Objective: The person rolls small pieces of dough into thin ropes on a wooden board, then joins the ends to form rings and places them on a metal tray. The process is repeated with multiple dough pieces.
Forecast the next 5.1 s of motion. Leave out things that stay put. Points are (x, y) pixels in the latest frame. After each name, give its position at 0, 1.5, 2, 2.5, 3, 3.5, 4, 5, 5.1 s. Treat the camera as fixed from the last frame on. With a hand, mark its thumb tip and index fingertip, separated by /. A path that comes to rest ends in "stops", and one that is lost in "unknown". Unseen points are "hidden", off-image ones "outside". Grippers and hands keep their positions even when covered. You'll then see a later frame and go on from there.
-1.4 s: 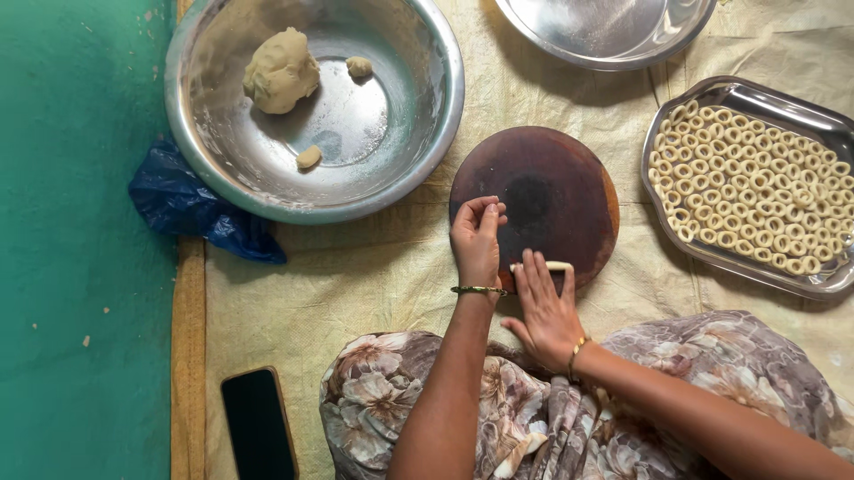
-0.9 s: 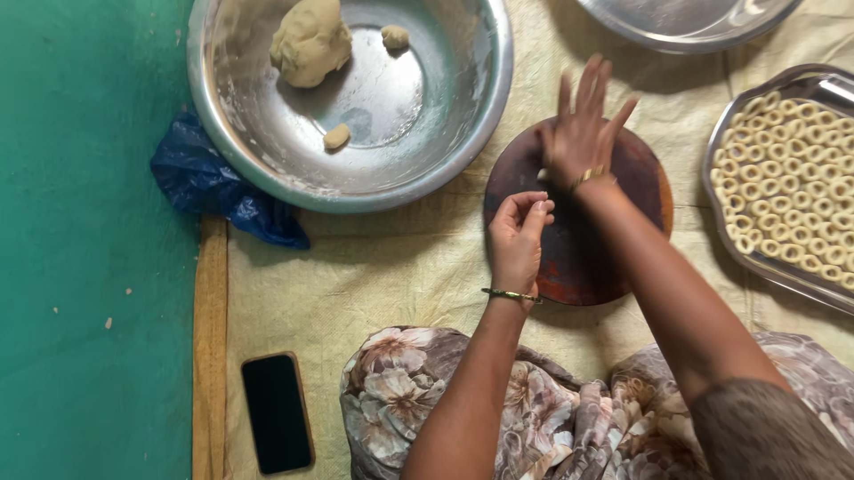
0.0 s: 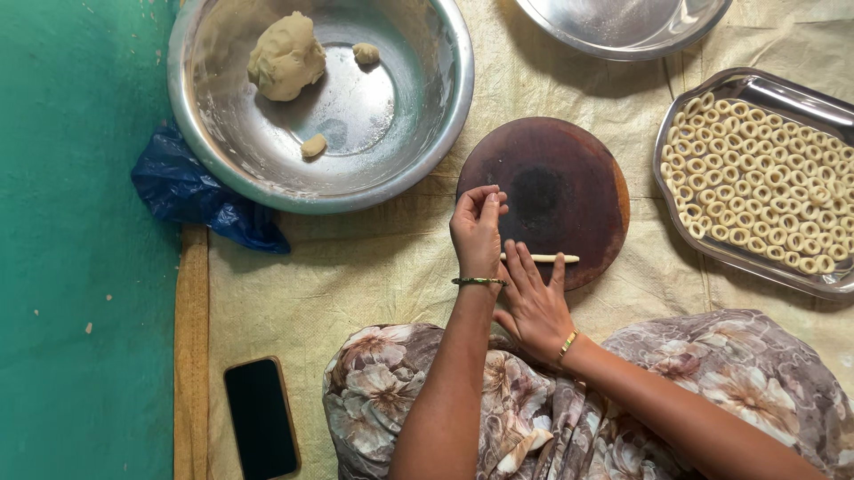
thin dough rope: (540, 257) (534, 206) (540, 205) (537, 230) (539, 185) (546, 235) (541, 195) (548, 235) (550, 223)
right hand: (490, 312)/(499, 258) (527, 179)/(549, 138) (519, 181)/(534, 135) (515, 239)/(529, 191) (534, 138)/(555, 93) (590, 233)/(617, 186) (545, 159)/(574, 121) (505, 246)/(526, 199) (505, 217)/(527, 172)

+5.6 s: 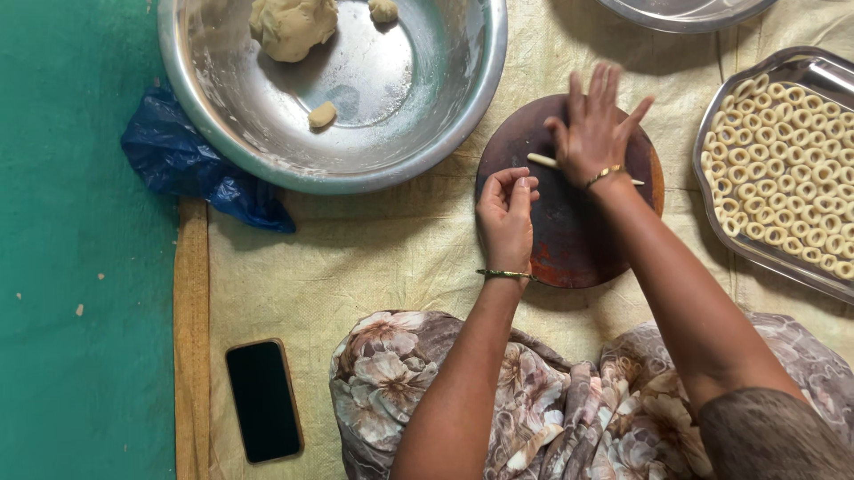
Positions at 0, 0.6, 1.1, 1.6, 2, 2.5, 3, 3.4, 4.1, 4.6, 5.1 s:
thin dough rope: (584, 171) (581, 259) (583, 161) (585, 233) (585, 192) (589, 169) (583, 219) (587, 177) (587, 206) (588, 176) (584, 193)
right hand: (548, 118)/(577, 72) (534, 303)/(570, 246) (570, 108)/(602, 62) (545, 269)/(575, 212) (551, 185)/(583, 132) (586, 188)/(610, 140) (573, 293)/(605, 238) (588, 204)/(625, 156) (580, 260)/(611, 209) (584, 221)/(615, 171) (549, 249)/(577, 195)

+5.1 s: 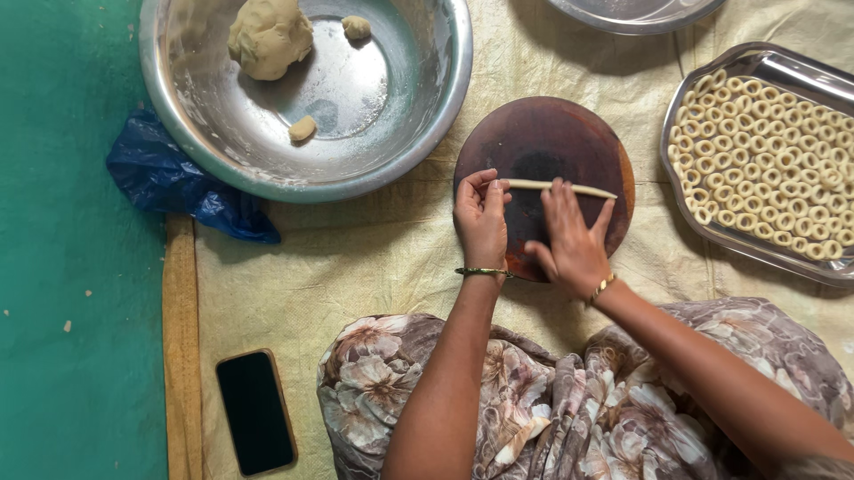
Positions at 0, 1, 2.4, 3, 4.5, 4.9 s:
thin dough rope: (556, 187) (558, 197) (557, 192) (556, 210) (560, 184) (556, 218)
right hand: (529, 242)/(550, 189) (500, 252)/(514, 196) (490, 228)/(496, 180) (513, 261)/(536, 205) (561, 224)/(592, 174) (551, 281)/(580, 227)

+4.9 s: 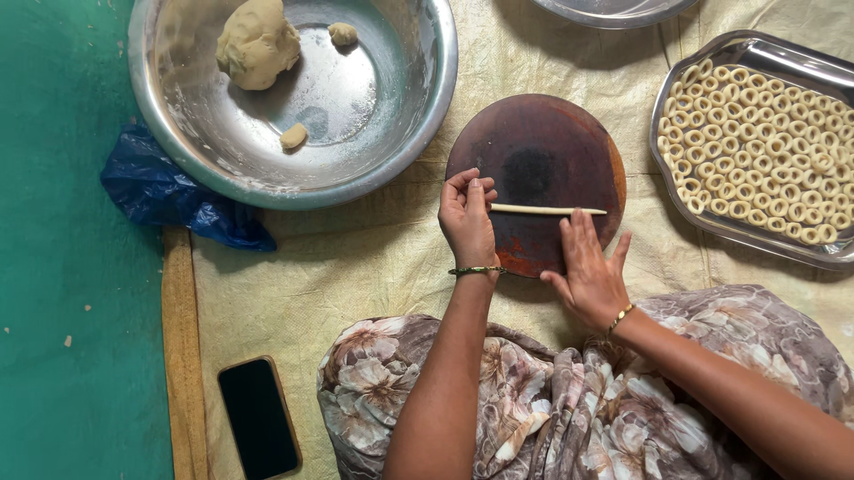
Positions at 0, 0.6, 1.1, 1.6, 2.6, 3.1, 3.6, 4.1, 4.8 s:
thin dough rope: (546, 211) (549, 181) (548, 210) (549, 195) (553, 190) (547, 205) (548, 187) (541, 211) (542, 209)
left hand: (475, 182)/(478, 175) (476, 179)/(481, 173) (476, 182)/(480, 175) (476, 181)/(480, 174) (478, 179)/(481, 174) (477, 180)/(480, 174) (478, 179)/(481, 172) (453, 181)/(456, 172) (452, 180)/(455, 173)
right hand: (544, 273)/(569, 219) (550, 222)/(575, 169) (539, 270)/(561, 214) (535, 237)/(560, 183) (523, 226)/(549, 171) (510, 264)/(533, 207) (509, 224)/(532, 168) (494, 269)/(516, 212) (496, 265)/(513, 207)

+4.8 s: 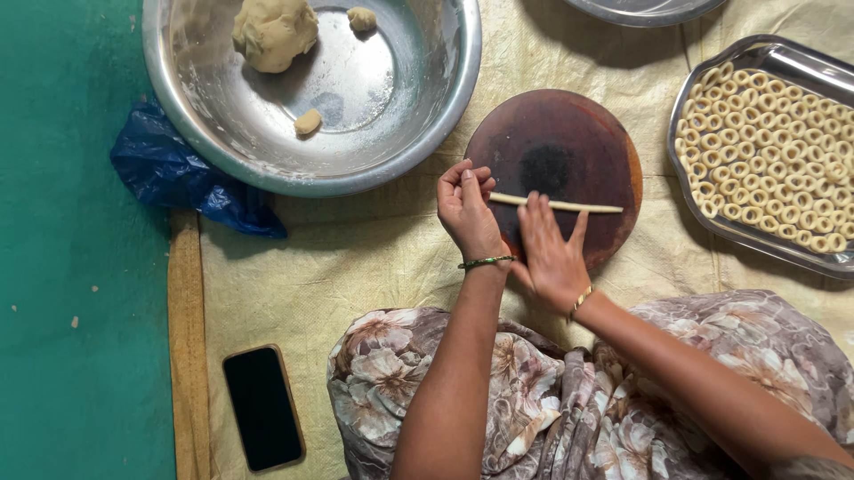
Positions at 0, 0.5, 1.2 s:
thin dough rope: (555, 205) (555, 185) (550, 215)
right hand: (505, 259)/(526, 202) (497, 213)/(521, 159) (489, 277)/(501, 222)

